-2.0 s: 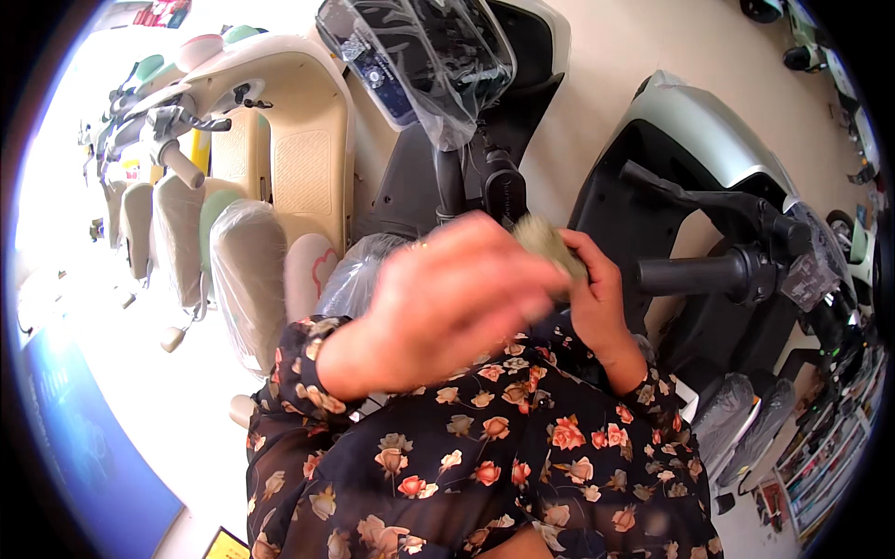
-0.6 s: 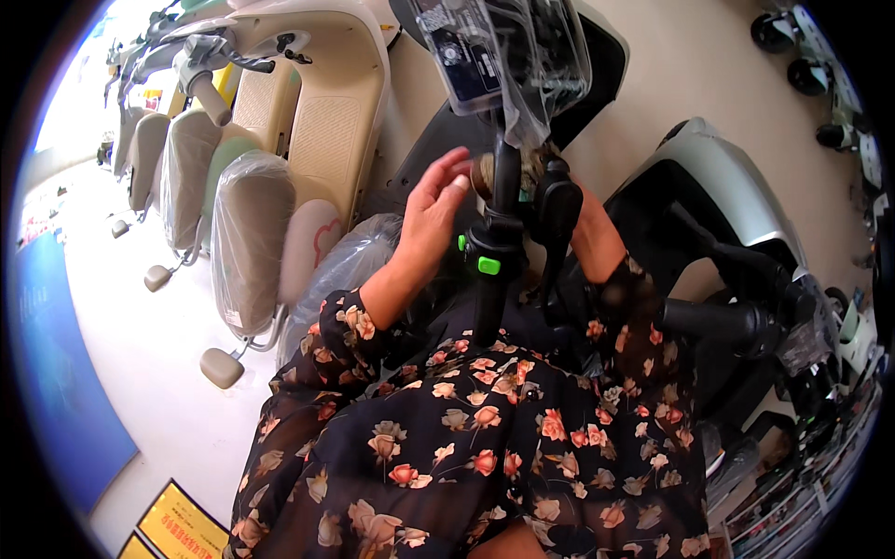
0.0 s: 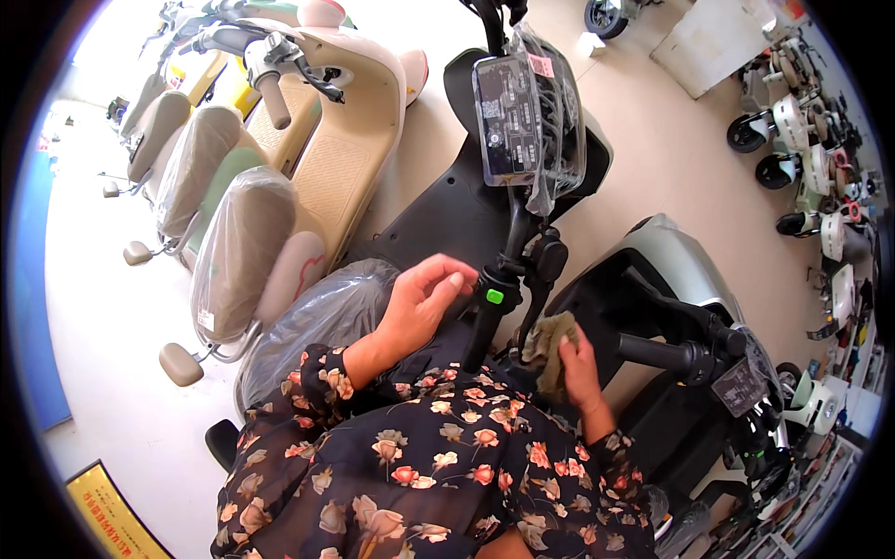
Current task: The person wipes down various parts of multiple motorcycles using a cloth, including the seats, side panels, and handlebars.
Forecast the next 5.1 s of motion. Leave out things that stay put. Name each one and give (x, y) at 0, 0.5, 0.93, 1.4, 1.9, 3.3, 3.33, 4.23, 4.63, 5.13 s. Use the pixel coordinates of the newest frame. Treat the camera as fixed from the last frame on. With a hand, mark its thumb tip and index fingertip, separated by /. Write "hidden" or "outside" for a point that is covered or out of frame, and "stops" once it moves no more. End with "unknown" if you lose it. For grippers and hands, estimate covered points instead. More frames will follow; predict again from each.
olive green cloth: (548, 347) (594, 340) (606, 378) (621, 431) (631, 404) (705, 317) (702, 321) (719, 318) (674, 343) (684, 348)
left hand: (461, 277)/(475, 275) (554, 390)/(577, 329) (587, 341)/(604, 339) (603, 399)/(629, 385) (590, 367)/(639, 359) (676, 253)/(707, 283) (672, 264)/(703, 294) (750, 253)/(767, 288) (711, 292)/(699, 285) (720, 281)/(717, 264)
right hand: (560, 336)/(557, 320) (586, 359)/(629, 312) (619, 413)/(636, 390) (645, 442)/(651, 426) (633, 455)/(647, 430) (697, 388)/(708, 358) (691, 398)/(702, 368) (681, 395)/(702, 373) (635, 376)/(650, 367) (656, 387)/(675, 371)

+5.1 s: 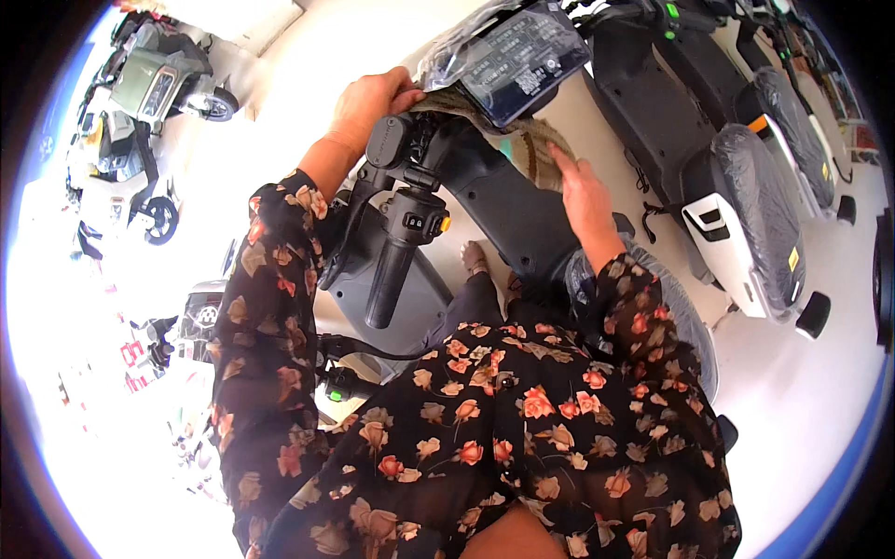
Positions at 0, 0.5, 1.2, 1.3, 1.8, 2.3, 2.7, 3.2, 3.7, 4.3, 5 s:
olive green cloth: (515, 140) (506, 142) (499, 150) (508, 146) (530, 183) (609, 64) (567, 42) (535, 121) (571, 222) (531, 124) (540, 92)
left hand: (420, 90)/(401, 91) (415, 89)/(398, 86) (379, 96)/(371, 96) (379, 90)/(369, 91) (507, 114)/(486, 115) (585, 32)/(609, 22) (566, 10)/(563, 9) (540, 5)/outside (571, 24)/(597, 30) (482, 129)/(538, 84) (442, 231)/(462, 168)
right hand: (568, 172)/(552, 145) (559, 174)/(546, 144) (560, 194)/(552, 169) (579, 193)/(570, 169) (566, 230)/(572, 188) (611, 93)/(637, 72) (554, 77)/(550, 56) (518, 169)/(517, 155) (584, 149)/(569, 143) (541, 84)/(544, 67) (538, 112)/(536, 87)

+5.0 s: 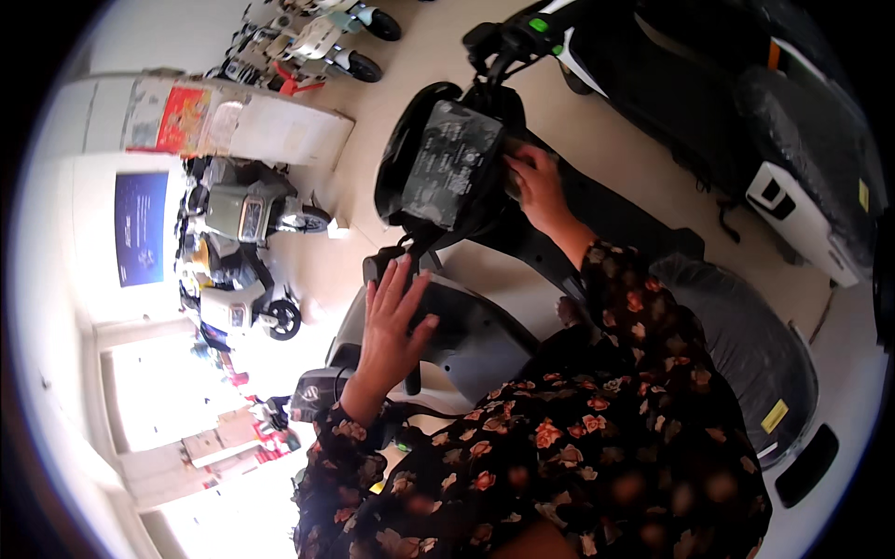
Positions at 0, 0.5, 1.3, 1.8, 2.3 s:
olive green cloth: (513, 161) (486, 120) (477, 319) (310, 282) (417, 146)
left hand: (432, 320)/(428, 273) (438, 311)/(437, 277) (479, 333)/(484, 275) (268, 304)/(278, 280) (407, 158)/(416, 130)
right hand: (521, 178)/(506, 158) (434, 176)/(422, 143) (474, 318)/(446, 322) (507, 193)/(485, 163) (422, 212)/(429, 197)

